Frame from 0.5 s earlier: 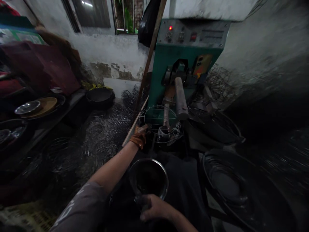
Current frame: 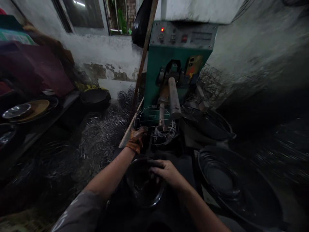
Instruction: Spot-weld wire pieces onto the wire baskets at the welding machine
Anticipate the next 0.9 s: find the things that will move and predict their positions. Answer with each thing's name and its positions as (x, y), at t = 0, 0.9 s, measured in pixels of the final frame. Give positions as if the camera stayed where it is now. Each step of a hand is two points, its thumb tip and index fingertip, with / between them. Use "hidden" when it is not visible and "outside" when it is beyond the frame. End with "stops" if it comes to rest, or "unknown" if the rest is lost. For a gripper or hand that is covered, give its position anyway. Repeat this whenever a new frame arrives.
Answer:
right hand: (151, 167)/(147, 162) (164, 148)/(165, 145)

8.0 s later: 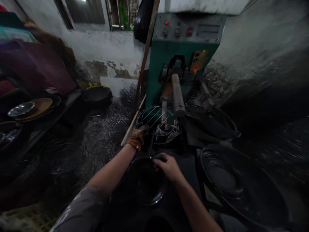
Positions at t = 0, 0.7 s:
right hand: (153, 160)/(154, 160) (164, 136)/(166, 139)

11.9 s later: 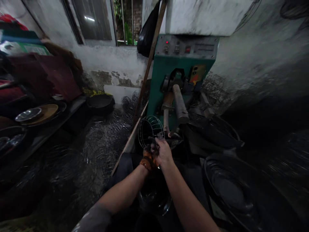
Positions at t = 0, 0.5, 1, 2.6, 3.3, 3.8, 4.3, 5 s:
round wire basket: (151, 132) (151, 135) (162, 146) (164, 142) (168, 142) (170, 143) (163, 141) (167, 142)
right hand: (154, 137)/(158, 136) (159, 133)/(162, 134) (167, 143)/(169, 147) (176, 137)/(179, 143) (181, 140)/(185, 146) (180, 143)/(184, 148) (166, 143)/(166, 143) (173, 142)/(173, 143)

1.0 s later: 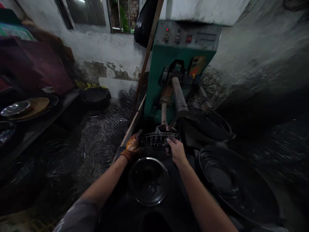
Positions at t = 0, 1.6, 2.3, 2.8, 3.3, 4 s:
round wire basket: (160, 139) (162, 135) (166, 136) (168, 137) (161, 135) (165, 136)
left hand: (146, 148)/(142, 132) (152, 139)/(148, 126) (158, 138)/(155, 124) (164, 137)/(161, 123) (151, 139)/(147, 128) (155, 138)/(153, 125)
right hand: (165, 137)/(167, 140) (173, 131)/(176, 136) (179, 134)/(182, 140) (178, 136)/(181, 141) (164, 137)/(164, 136) (171, 135)/(171, 136)

